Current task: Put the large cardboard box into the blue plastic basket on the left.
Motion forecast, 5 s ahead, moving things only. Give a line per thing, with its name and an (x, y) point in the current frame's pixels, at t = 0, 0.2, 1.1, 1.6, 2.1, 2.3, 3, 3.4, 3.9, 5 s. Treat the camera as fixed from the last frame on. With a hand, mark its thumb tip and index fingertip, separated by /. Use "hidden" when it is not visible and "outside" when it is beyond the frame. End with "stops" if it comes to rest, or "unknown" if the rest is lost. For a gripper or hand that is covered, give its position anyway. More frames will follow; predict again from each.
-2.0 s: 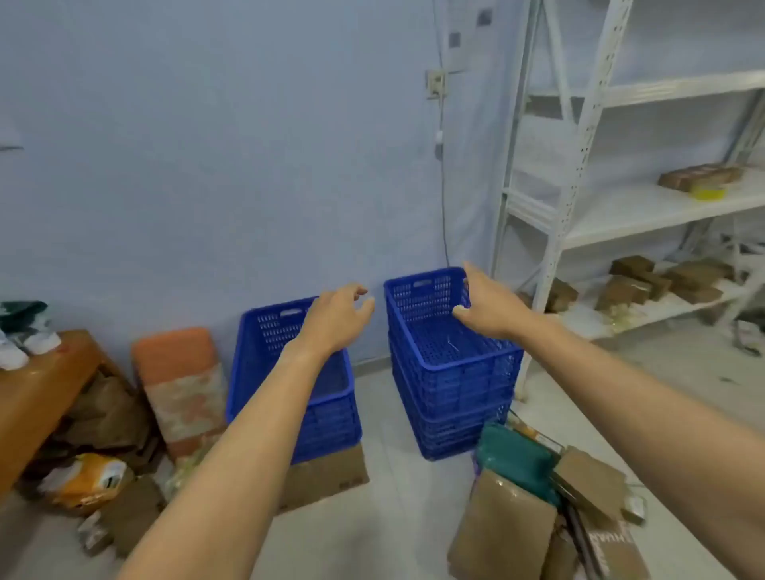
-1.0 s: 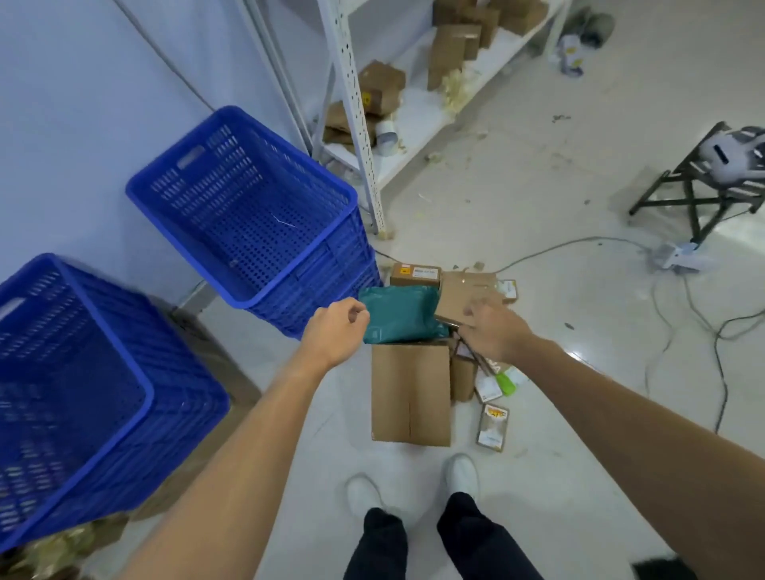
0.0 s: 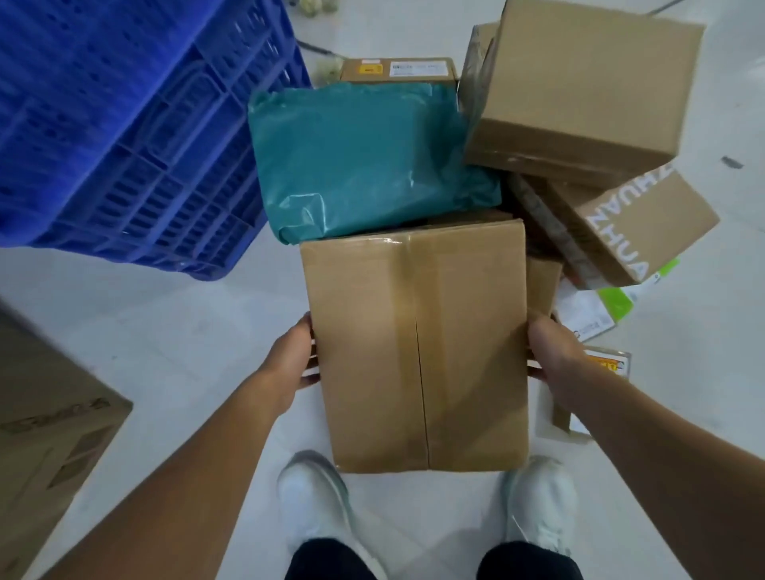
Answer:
left hand: (316, 318)/(336, 327) (328, 313)/(351, 320) unknown
right hand: (519, 315)/(506, 325) (505, 299)/(481, 312) unknown

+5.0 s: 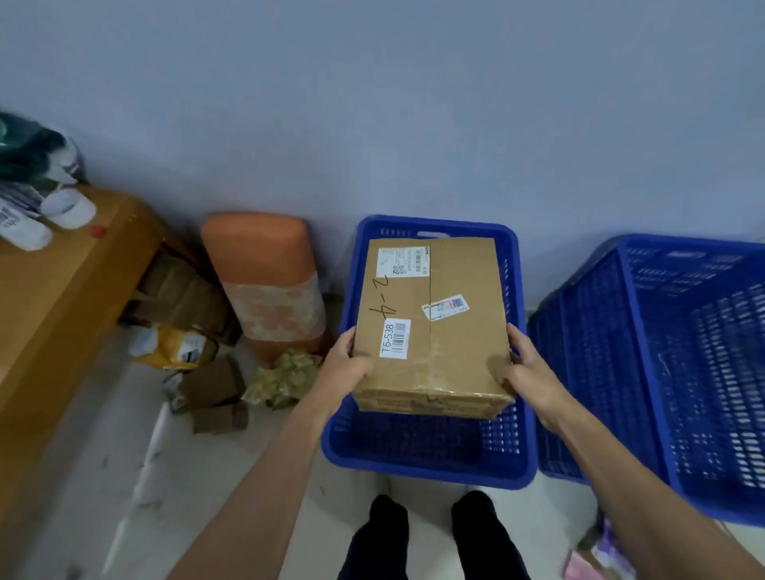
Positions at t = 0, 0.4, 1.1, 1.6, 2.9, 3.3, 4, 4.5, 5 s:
large taped cardboard box: (432, 325) (429, 361) (421, 367) (439, 332) (424, 377) (414, 397) (417, 401) (436, 410) (436, 410)
left hand: (369, 376)/(371, 332) (408, 380)/(382, 356) (401, 404)/(382, 378) (402, 370)/(395, 341) (435, 438)/(429, 426) (432, 435)/(434, 430) (418, 397)/(411, 417) (433, 354)/(431, 366) (571, 340)/(552, 354)
right hand: (489, 366)/(500, 325) (481, 405)/(486, 362) (476, 392)/(469, 356) (470, 316)/(478, 291) (442, 337)/(432, 329) (436, 365)/(429, 348) (427, 375)/(424, 347) (477, 371)/(477, 348) (636, 414)/(650, 406)

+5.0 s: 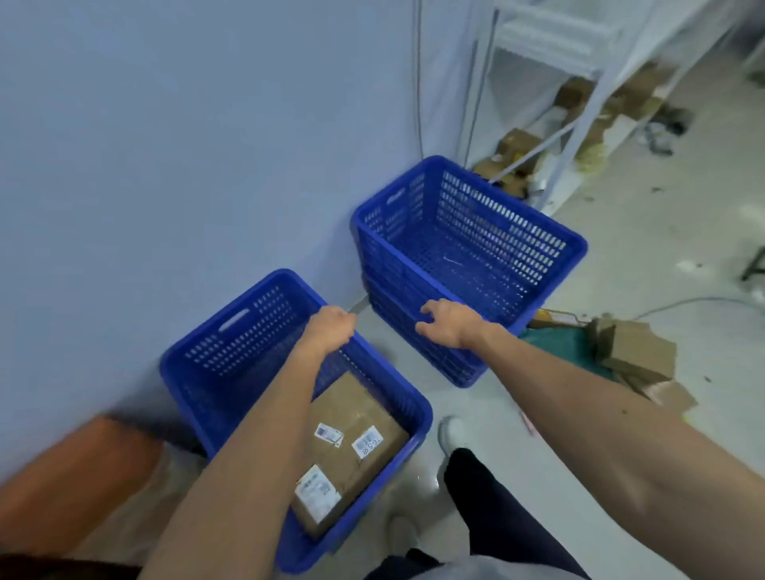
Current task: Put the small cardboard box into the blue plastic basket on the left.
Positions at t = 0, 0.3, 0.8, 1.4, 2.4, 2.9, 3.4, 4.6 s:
small cardboard box with white label: (639, 350) (639, 350) (639, 350) (639, 350) (651, 359) outside outside (595, 404)
left hand: (352, 319)/(353, 335) (493, 319)/(485, 330) (740, 383)/(735, 395) (719, 347)/(717, 355) (646, 340)/(633, 342) (751, 313)/(742, 310) outside (594, 481)/(578, 455)
right hand: (417, 326)/(426, 311) (572, 364)/(581, 358) outside outside (687, 362)/(683, 362) outside outside (703, 358)/(653, 343)

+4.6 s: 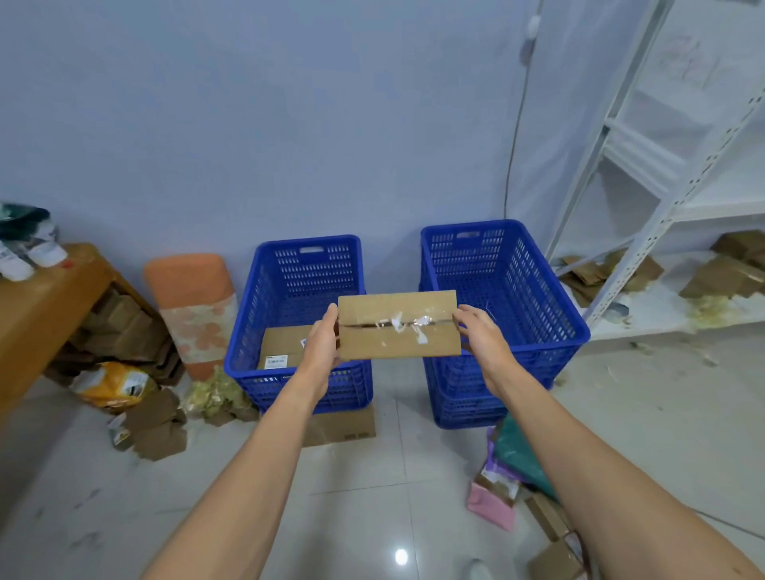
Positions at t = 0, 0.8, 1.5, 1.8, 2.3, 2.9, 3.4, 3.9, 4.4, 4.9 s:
small cardboard box with white label: (398, 324) (434, 297) (373, 272) (341, 249) (308, 244) (297, 270) (297, 302) (289, 313) (288, 310) (295, 298)
left hand: (334, 306)/(354, 319) (389, 304)/(378, 300) (344, 282)/(325, 279) (316, 259)/(309, 265) (293, 260)/(287, 266) (277, 272)/(266, 272) (287, 308)/(274, 313) (287, 315)/(287, 318) (294, 312)/(288, 321) (308, 248)/(310, 253)
right hand: (453, 310)/(453, 308) (481, 287)/(474, 277) (406, 253)/(402, 243) (369, 231)/(378, 224) (326, 225)/(326, 221) (314, 266)/(322, 268) (307, 291)/(316, 290) (291, 304)/(300, 298) (300, 304)/(306, 291) (329, 244)/(334, 247)

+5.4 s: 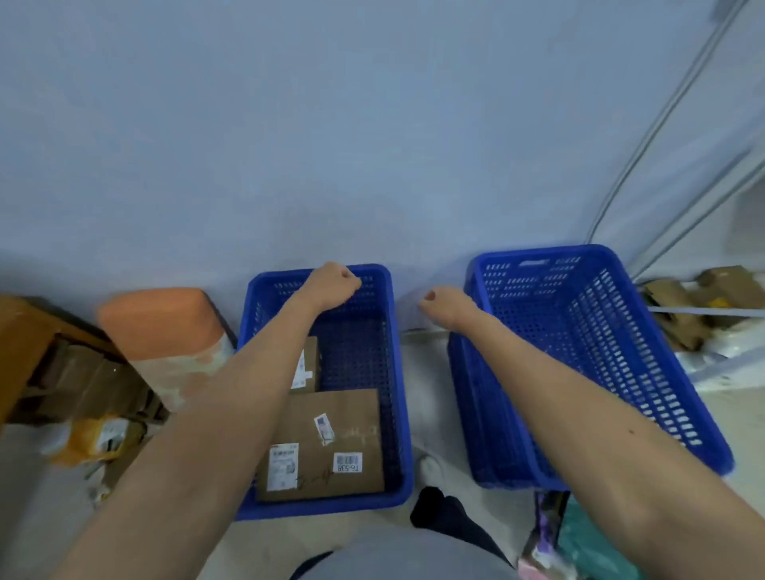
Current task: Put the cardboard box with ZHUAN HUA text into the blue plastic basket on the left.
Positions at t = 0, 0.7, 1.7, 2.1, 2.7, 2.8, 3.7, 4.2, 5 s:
left hand: (354, 287)/(352, 294) (638, 516)/(638, 523) outside outside outside outside outside outside outside
right hand: (425, 305)/(435, 314) outside outside outside outside outside outside outside outside

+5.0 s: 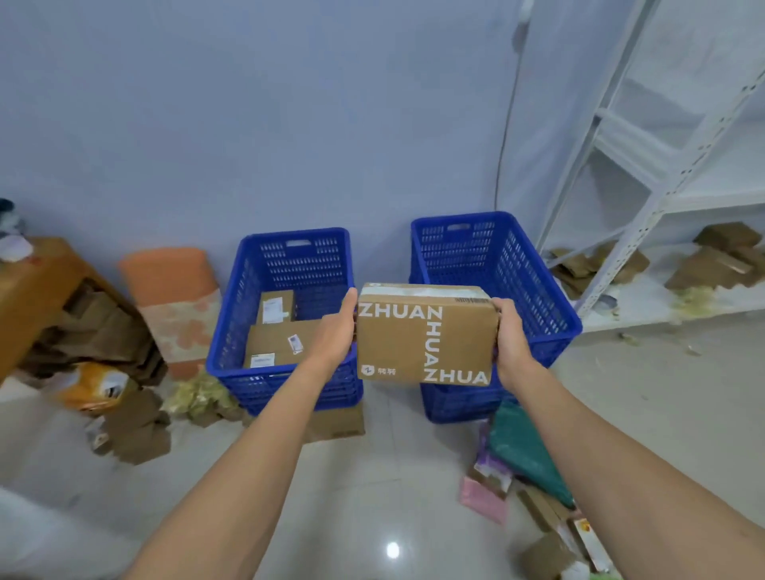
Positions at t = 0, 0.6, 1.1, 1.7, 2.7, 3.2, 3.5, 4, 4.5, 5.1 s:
cardboard box with ZHUAN HUA text: (426, 335) (331, 263) (305, 231) (285, 247) (304, 284) (303, 295) (306, 301) (305, 297) (304, 282) (304, 282)
left hand: (355, 287)/(379, 324) (277, 256)/(296, 275) (282, 255)/(273, 255) (258, 253)/(255, 274) (308, 305)/(313, 309) (305, 310)/(311, 319) (302, 306)/(306, 313) (298, 299)/(300, 306) (287, 279)/(291, 283) (324, 267)/(324, 274)
right hand: (494, 302)/(472, 316) (365, 225)/(357, 242) (332, 208)/(329, 210) (306, 220)/(310, 226) (313, 266)/(306, 263) (312, 283)/(309, 277) (309, 303)/(312, 281) (306, 296)/(310, 280) (314, 267)/(323, 268) (364, 274)/(372, 283)

